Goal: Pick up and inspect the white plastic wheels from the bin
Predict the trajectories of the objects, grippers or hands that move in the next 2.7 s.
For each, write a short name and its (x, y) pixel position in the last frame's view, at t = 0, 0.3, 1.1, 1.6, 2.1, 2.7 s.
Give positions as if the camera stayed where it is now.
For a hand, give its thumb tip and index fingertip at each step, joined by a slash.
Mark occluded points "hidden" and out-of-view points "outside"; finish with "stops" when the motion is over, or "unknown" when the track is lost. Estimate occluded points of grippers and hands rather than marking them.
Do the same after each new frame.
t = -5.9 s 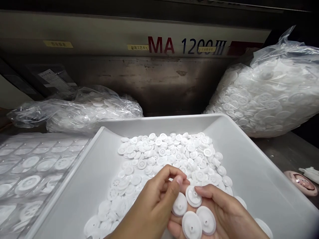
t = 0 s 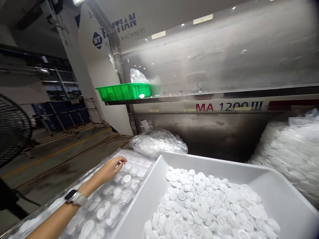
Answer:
handful of white plastic wheels: hidden hidden (220, 233) (214, 230) (214, 228) (212, 221)
left hand: (128, 161)/(129, 159) (197, 186)/(200, 193) (213, 207)/(223, 219) (214, 208)/(216, 217) (214, 204)/(226, 209) (210, 197)/(222, 201)

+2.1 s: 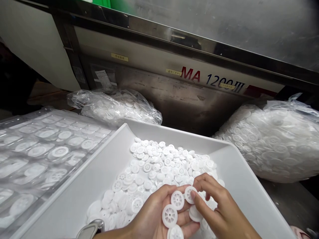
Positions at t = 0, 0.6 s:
handful of white plastic wheels: (180, 211) (179, 205)
left hand: (184, 185)/(195, 188) (180, 178)/(193, 180)
right hand: (193, 190)/(194, 203) (201, 210)/(196, 200)

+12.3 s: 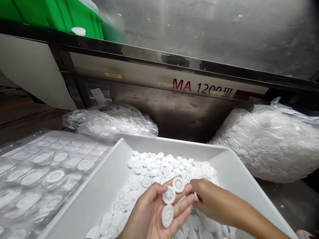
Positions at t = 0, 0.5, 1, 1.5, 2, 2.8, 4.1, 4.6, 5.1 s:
handful of white plastic wheels: (171, 198) (172, 195) (171, 193) (172, 193) (174, 198) (171, 192) (177, 199) stops
left hand: (172, 185)/(180, 182) (170, 182)/(178, 180) (171, 179)/(178, 174) (169, 181)/(177, 174) (171, 185)/(181, 185) (164, 176)/(183, 173) (170, 181)/(189, 177) (172, 180)/(190, 173) (171, 181)/(190, 179)
right hand: (187, 197)/(188, 197) (183, 187)/(185, 192) (187, 178)/(191, 191) (193, 174)/(191, 181) (182, 219)/(171, 209) (189, 217)/(174, 222) (190, 196)/(183, 176) (188, 190)/(182, 179) (191, 194)/(179, 182)

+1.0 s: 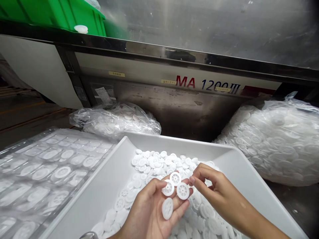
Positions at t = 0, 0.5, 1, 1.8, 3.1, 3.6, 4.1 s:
handful of white plastic wheels: (173, 193) (175, 193) (176, 199) (173, 192) (179, 200) stops
left hand: (173, 179)/(181, 173) (172, 181)/(180, 173) (174, 185)/(184, 185) (166, 175)/(186, 172) (173, 180)/(192, 177) (174, 180)/(193, 173) (173, 181)/(194, 179)
right hand: (190, 178)/(194, 192) (196, 174)/(195, 181) (185, 221)/(173, 211) (192, 220)/(177, 223) (193, 197)/(186, 175) (191, 190)/(185, 179) (194, 194)/(182, 181)

